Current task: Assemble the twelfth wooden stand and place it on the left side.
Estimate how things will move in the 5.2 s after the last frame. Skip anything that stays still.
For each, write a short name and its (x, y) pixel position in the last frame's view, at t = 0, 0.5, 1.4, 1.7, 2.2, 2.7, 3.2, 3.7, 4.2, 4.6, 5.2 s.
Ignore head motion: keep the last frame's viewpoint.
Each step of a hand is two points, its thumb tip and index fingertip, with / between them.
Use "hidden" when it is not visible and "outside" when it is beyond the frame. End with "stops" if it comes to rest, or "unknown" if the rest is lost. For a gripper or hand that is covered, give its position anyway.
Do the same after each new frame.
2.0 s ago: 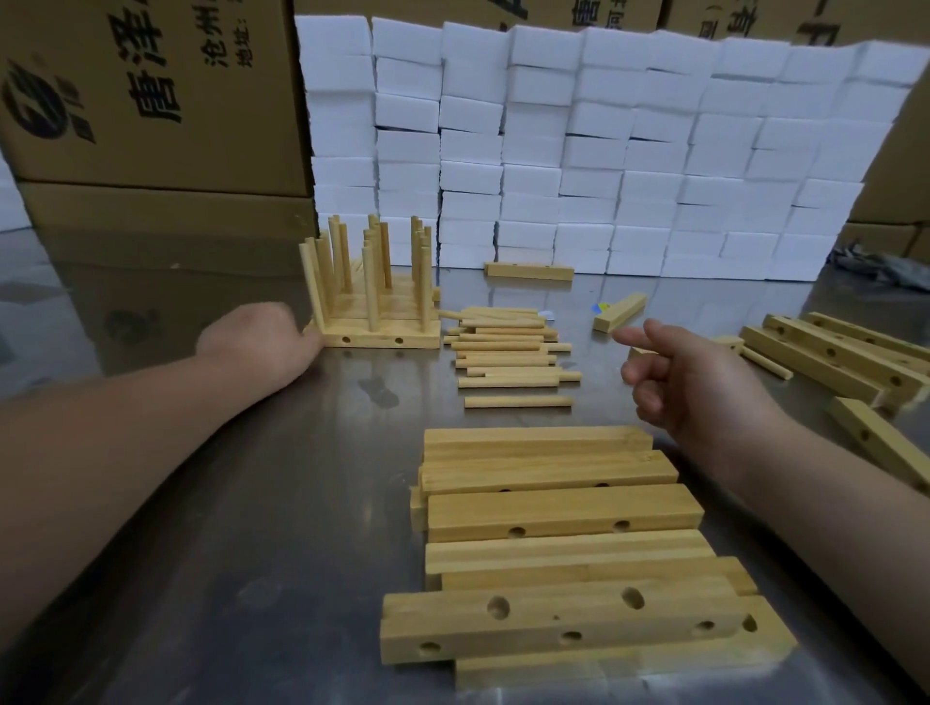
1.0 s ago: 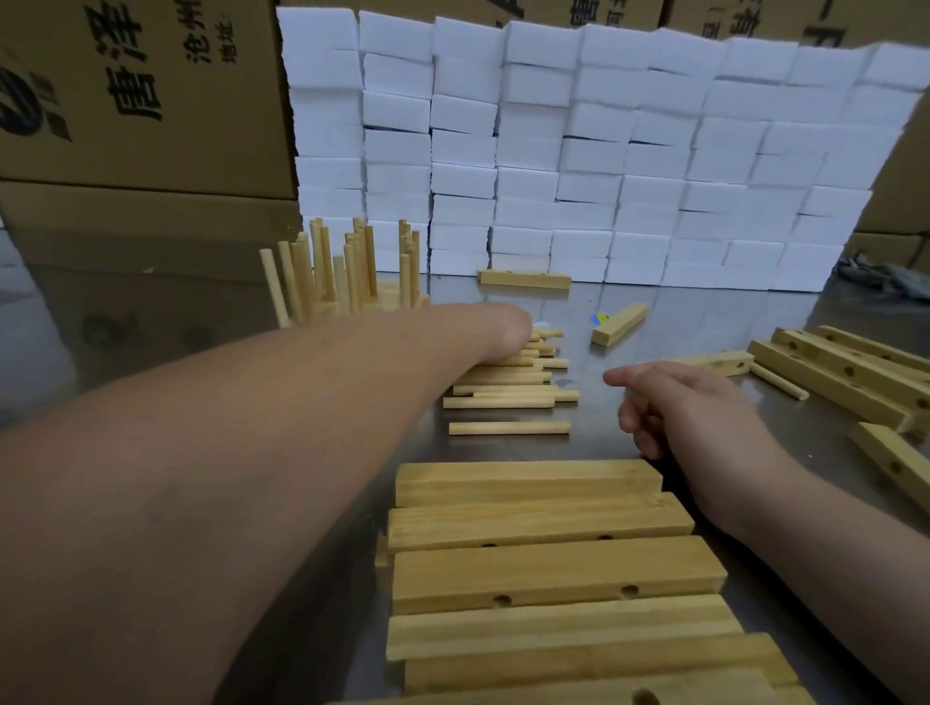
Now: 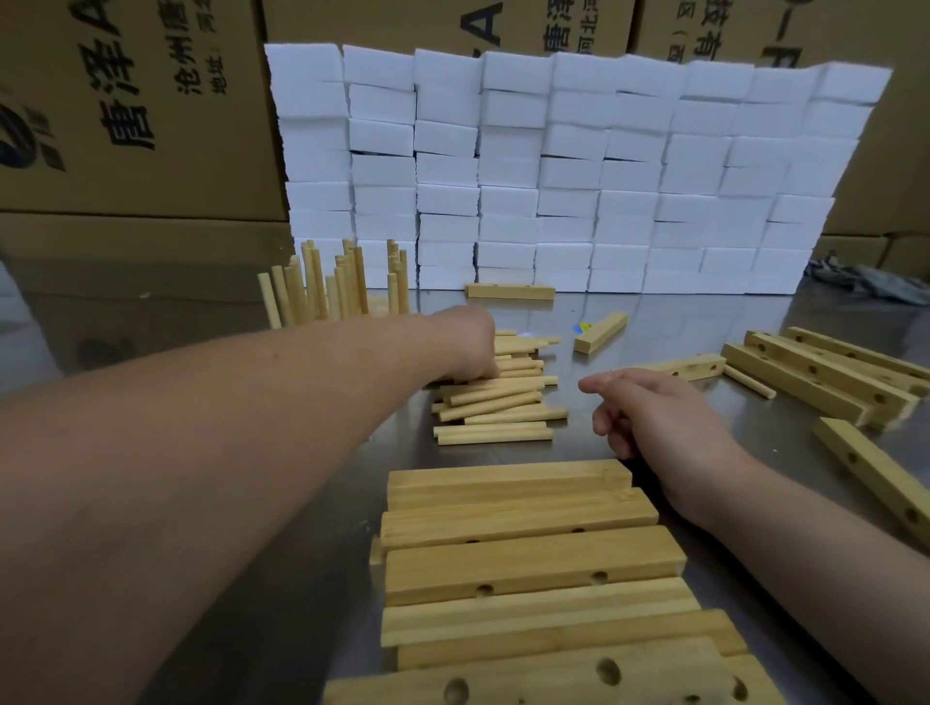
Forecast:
wooden bar with holes: (509, 481) (513, 480) (519, 403) (504, 386) (556, 343) (547, 355) (537, 360) (538, 361) (529, 352) (597, 324) (612, 327)
wooden dowel: hidden (429, 326) (417, 370) (401, 343) (425, 345) (423, 343) (412, 346) (423, 348) (421, 341) (498, 269) (522, 242)
left hand: (497, 366)/(480, 362) (438, 332)/(454, 353) (443, 382)/(439, 407) (436, 367)/(440, 364) (408, 351)/(427, 360) (404, 345)/(424, 339) (411, 349)/(432, 361) (413, 344)/(441, 345) (405, 331)/(445, 351) (407, 369)/(434, 374) (461, 449)/(461, 442)
right hand: (591, 377)/(571, 386) (541, 440)/(520, 437) (565, 385)/(562, 384) (571, 366)/(551, 397) (605, 336)/(572, 324) (586, 350)/(537, 346) (586, 380)/(518, 340) (587, 385)/(518, 332) (561, 367)/(519, 321) (624, 329)/(592, 406) (625, 344)/(584, 363)

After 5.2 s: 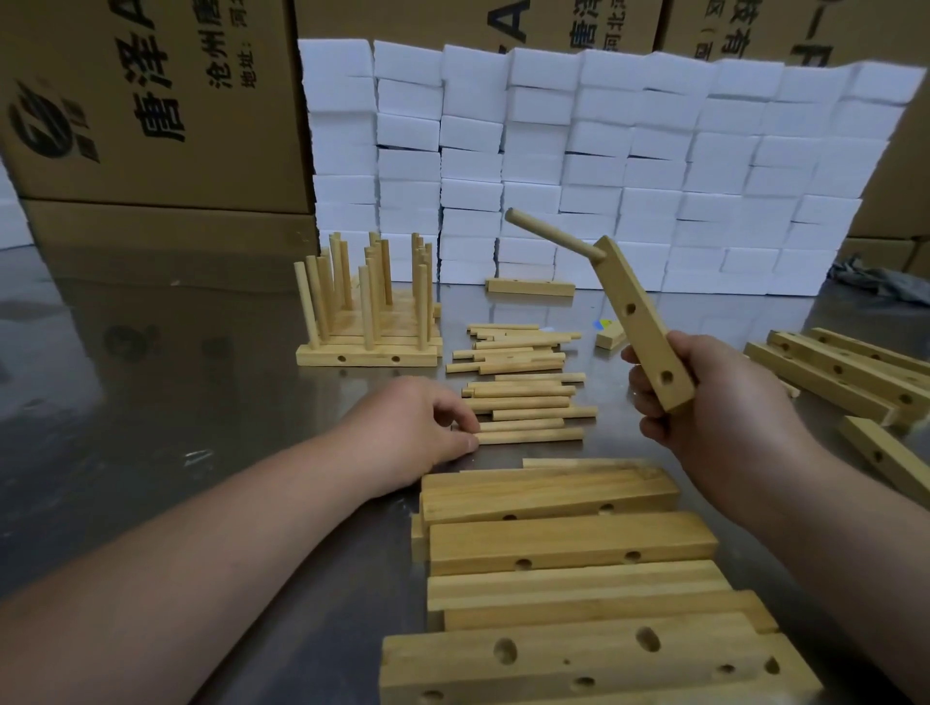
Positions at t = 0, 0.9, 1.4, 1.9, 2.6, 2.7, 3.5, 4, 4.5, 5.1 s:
wooden bar with holes: (642, 320) (603, 338) (597, 335) (586, 339) (579, 354) (579, 354) (602, 336) (583, 339) (619, 325) (635, 336)
wooden dowel: (555, 235) (508, 260) (498, 271) (482, 282) (472, 294) (471, 298) (490, 302) (471, 317) (518, 273) (560, 271)
wooden dowel: (529, 435) (521, 342) (524, 352) (506, 349) (505, 361) (505, 364) (530, 362) (514, 388) (544, 341) (561, 307)
wooden dowel: (516, 424) (516, 424) (516, 424) (516, 424) (516, 424) (516, 424) (516, 424) (516, 424) (516, 424) (524, 379)
left hand: (489, 436)/(490, 428) (465, 358)/(478, 344) (477, 365)/(495, 347) (481, 348)/(499, 339) (483, 353)/(506, 372) (481, 353)/(498, 387) (420, 311)/(441, 300) (441, 321)/(469, 327) (417, 327)/(449, 331) (475, 378)/(482, 382)
right hand: (655, 337)/(614, 354) (614, 343)/(582, 337) (608, 344)/(582, 321) (596, 356)/(572, 313) (593, 394)/(555, 319) (580, 390)/(556, 317) (640, 343)/(593, 308) (607, 348)/(575, 300) (645, 324)/(610, 302) (640, 347)/(614, 323)

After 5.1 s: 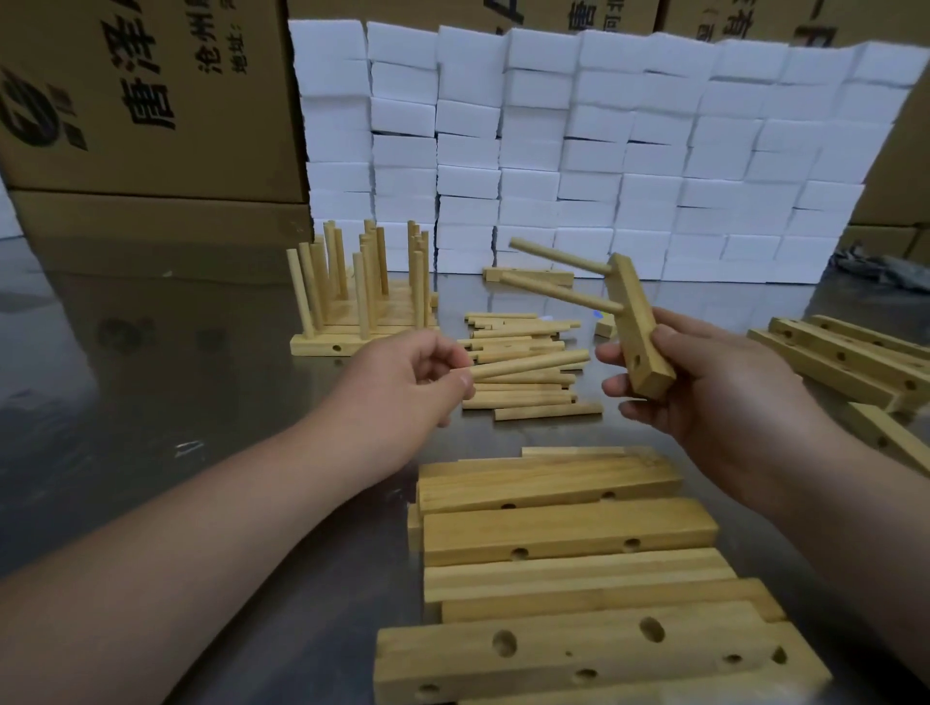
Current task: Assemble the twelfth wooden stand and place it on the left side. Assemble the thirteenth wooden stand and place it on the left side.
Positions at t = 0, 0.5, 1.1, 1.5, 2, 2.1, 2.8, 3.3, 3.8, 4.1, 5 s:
wooden bar with holes: (636, 321) (624, 315) (611, 313) (616, 300) (628, 278) (655, 275) (570, 358) (370, 364) (365, 360) (361, 356) (344, 353)
wooden dowel: (559, 256) (545, 242) (524, 244) (525, 230) (527, 209) (565, 194) (435, 279) (300, 305) (285, 307) (296, 301) (297, 299)
wooden dowel: (561, 292) (547, 287) (529, 300) (530, 294) (538, 278) (574, 253) (534, 268) (367, 308) (350, 310) (358, 304) (356, 301)
wooden dowel: (523, 365) (561, 366) (549, 375) (549, 373) (561, 361) (592, 328) (670, 262) (432, 311) (413, 308) (419, 301) (417, 297)
left hand: (473, 366)/(479, 369) (506, 374)/(530, 362) (516, 369)/(541, 356) (520, 366)/(541, 369) (531, 344)/(543, 351) (512, 324)/(529, 325) (476, 365)/(472, 333) (314, 353)/(299, 337) (335, 359)/(320, 370) (380, 382)/(372, 348) (557, 523)/(544, 476)
right hand: (642, 333)/(615, 308) (633, 327)/(606, 289) (622, 330)/(603, 281) (621, 330)/(599, 273) (647, 308)/(638, 254) (681, 298)/(659, 265) (640, 322)/(642, 370) (667, 329)/(632, 341) (648, 340)/(615, 350) (642, 346)/(612, 353) (580, 401)/(558, 419)

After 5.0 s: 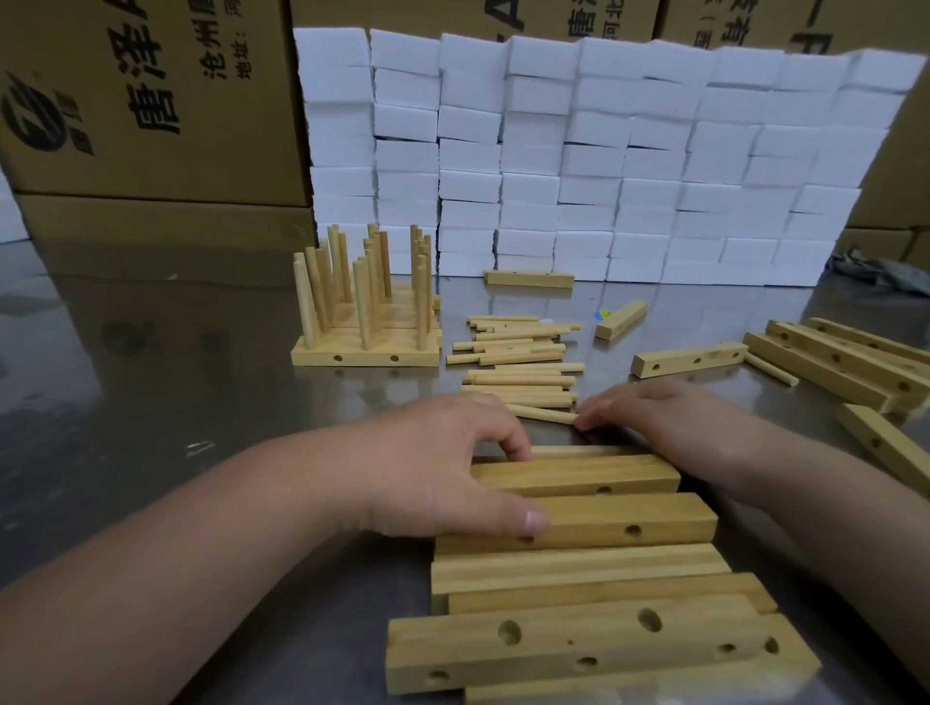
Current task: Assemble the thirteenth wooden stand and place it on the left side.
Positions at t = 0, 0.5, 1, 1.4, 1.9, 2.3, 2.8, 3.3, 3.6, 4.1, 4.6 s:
wooden bar with holes: (555, 478) (538, 460) (444, 346) (457, 361) (470, 374) (471, 374) (481, 371) (489, 361) (429, 349) (446, 367) (450, 372)
wooden dowel: (549, 416) (557, 417) (609, 321) (582, 331) (579, 338) (572, 346) (584, 339) (589, 340) (525, 292) (536, 321) (542, 330)
left hand: (558, 520)/(545, 475) (543, 463)/(528, 460) (426, 321)/(461, 326) (451, 329)/(475, 319) (473, 348)/(491, 318) (475, 352)/(499, 321) (489, 354)/(515, 317) (489, 357)/(516, 311) (416, 340)/(447, 316) (439, 360)/(456, 333) (444, 364)/(458, 340)
right hand: (580, 403)/(559, 420) (593, 416)/(576, 424) (618, 353)/(589, 363) (613, 344)/(587, 362) (605, 345)/(583, 351) (598, 357)/(560, 348) (598, 348)/(586, 346) (604, 327)/(579, 352) (622, 343)/(587, 331) (578, 378)/(549, 409) (576, 414)/(561, 428)

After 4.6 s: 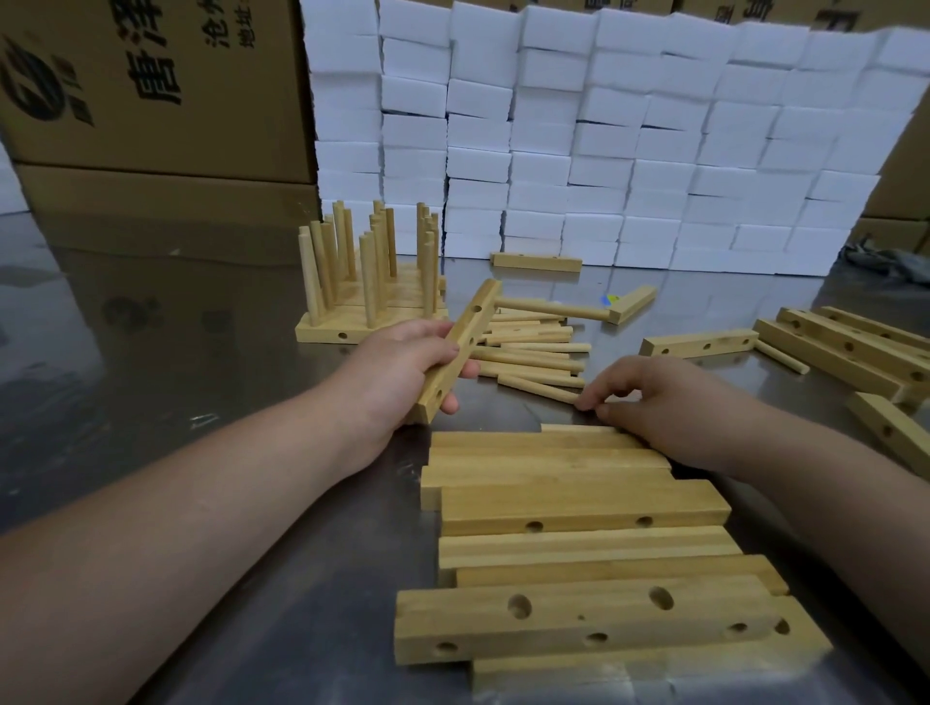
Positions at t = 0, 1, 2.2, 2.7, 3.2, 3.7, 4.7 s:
wooden bar with holes: (458, 350) (470, 341) (493, 304) (503, 323) (495, 309) (488, 314) (512, 317)
wooden dowel: (554, 308) (569, 292) (605, 225) (608, 298) (612, 246) (602, 242) (640, 271)
wooden dowel: (543, 391) (546, 341) (558, 322) (564, 343) (573, 330) (598, 319) (573, 341)
left hand: (452, 342)/(467, 318) (464, 336)/(487, 312) (489, 296)/(520, 263) (498, 326)/(530, 272) (486, 304)/(522, 273) (479, 303)/(510, 280) (507, 316)/(548, 276)
right hand: (584, 396)/(568, 409) (590, 345)/(564, 346) (578, 340)/(558, 341) (589, 328)/(569, 368) (558, 338)/(537, 330) (600, 305)/(591, 298) (552, 344)/(531, 319)

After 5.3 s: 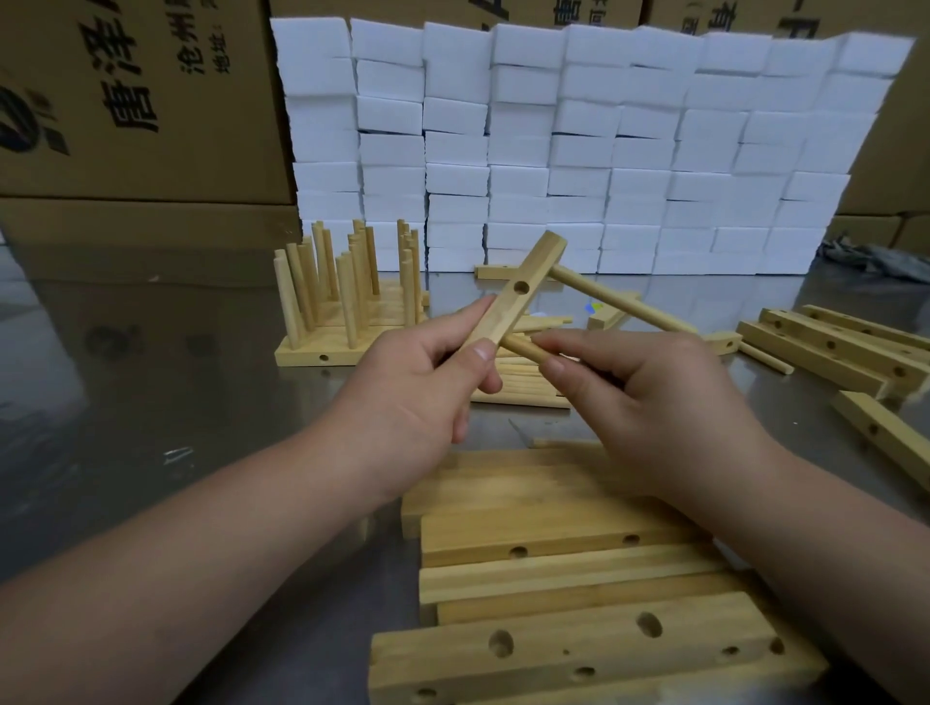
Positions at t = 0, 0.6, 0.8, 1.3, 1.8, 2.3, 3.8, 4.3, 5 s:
wooden bar with holes: (494, 329) (505, 307) (501, 316) (494, 303) (415, 334) (427, 359) (418, 343) (427, 330) (434, 327)
wooden dowel: (625, 302) (648, 272) (645, 288) (631, 267) (485, 239) (500, 289) (496, 276) (504, 258) (511, 251)
wooden dowel: (554, 362) (549, 343) (545, 352) (542, 336) (480, 297) (495, 338) (495, 330) (506, 308) (513, 305)
wooden dowel: (519, 398) (519, 398) (519, 398) (519, 398) (519, 398) (511, 403) (474, 380) (476, 370) (475, 380)
left hand: (488, 333)/(514, 271) (489, 329)/(525, 274) (488, 338)/(524, 275) (484, 321)/(519, 263) (401, 319)/(430, 313) (419, 338)/(440, 340) (411, 347)/(441, 326) (424, 331)/(453, 326) (428, 319)/(455, 322)
right hand: (532, 355)/(509, 336) (543, 325)/(522, 350) (541, 333)/(515, 349) (537, 319)/(520, 362) (568, 370)/(539, 373) (556, 414)/(543, 415) (507, 390)/(499, 390) (513, 386)/(487, 372) (477, 400)/(443, 382)

